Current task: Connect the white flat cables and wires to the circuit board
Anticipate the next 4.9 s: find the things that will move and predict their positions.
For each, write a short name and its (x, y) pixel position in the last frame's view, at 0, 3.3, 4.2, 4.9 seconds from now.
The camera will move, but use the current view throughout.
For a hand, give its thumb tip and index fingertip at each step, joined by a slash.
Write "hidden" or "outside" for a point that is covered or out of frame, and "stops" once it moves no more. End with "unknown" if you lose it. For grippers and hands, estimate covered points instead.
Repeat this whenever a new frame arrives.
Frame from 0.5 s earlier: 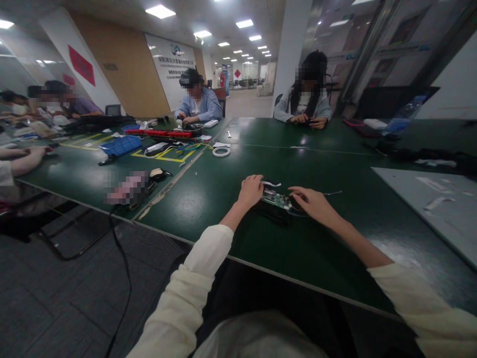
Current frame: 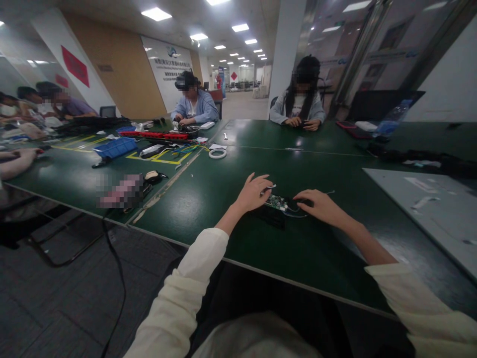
green circuit board on black bracket with attached wires: (278, 206) (270, 201) stops
loose white flat cables: (424, 201) (377, 200) (267, 186) (263, 180)
left hand: (270, 192)/(275, 189) (266, 194)/(270, 193) (274, 188)/(275, 185) (263, 178)/(265, 178)
right hand: (300, 205)/(294, 200) (365, 185)/(363, 187) (273, 195)/(271, 197) (276, 194)/(271, 195)

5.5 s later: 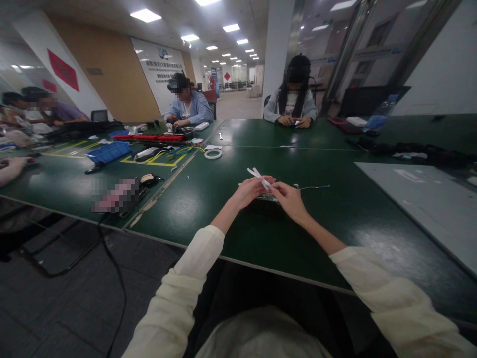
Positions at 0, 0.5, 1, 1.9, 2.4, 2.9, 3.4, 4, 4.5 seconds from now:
green circuit board on black bracket with attached wires: (266, 198) (266, 198) (263, 196) (264, 186) (265, 187) (264, 187) (263, 186) (262, 182) (260, 178)
loose white flat cables: (260, 178) (245, 173) (237, 175) (243, 177) (244, 177) (244, 176) (241, 176) (239, 172) (236, 169)
large grey flat panel: (429, 206) (429, 206) (429, 206) (429, 206) (429, 206) (435, 208) (438, 213) (409, 215) (330, 205)
left hand: (263, 178)/(270, 178) (248, 172)/(253, 172) (242, 174)/(245, 174) (252, 181)/(252, 181) (256, 183)/(255, 181) (256, 184)/(255, 181) (254, 182)/(253, 180) (251, 178)/(249, 177) (248, 173)/(247, 173)
right hand: (272, 190)/(267, 191) (281, 186)/(278, 182) (269, 215)/(267, 187) (270, 209)/(272, 175) (270, 208)/(272, 175) (374, 189)/(390, 188) (367, 195)/(379, 193) (326, 203)/(330, 191) (290, 227)/(281, 209)

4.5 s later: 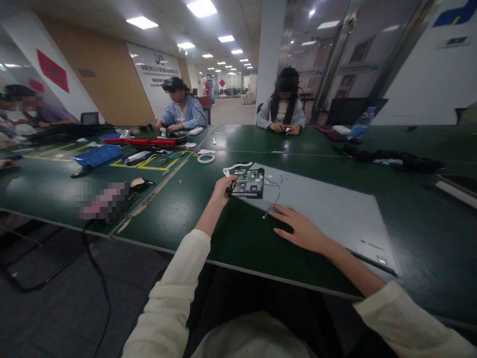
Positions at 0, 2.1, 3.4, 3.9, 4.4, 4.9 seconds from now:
green circuit board on black bracket with attached wires: (248, 183) (260, 191) (272, 200) (275, 203) (274, 205) (270, 205)
loose white flat cables: (227, 174) (238, 179) (230, 178) stops
large grey flat panel: (312, 209) (277, 215) stops
left hand: (238, 178)/(237, 178) (250, 184)/(249, 182) (237, 182)/(240, 184) (238, 184)/(241, 186) (238, 185)/(241, 189) (235, 187)/(239, 191)
right hand: (277, 231)/(269, 213) (288, 199)/(284, 198) (283, 201)/(286, 190) (291, 199)/(291, 194) (278, 224)/(275, 197) (273, 219)/(271, 197)

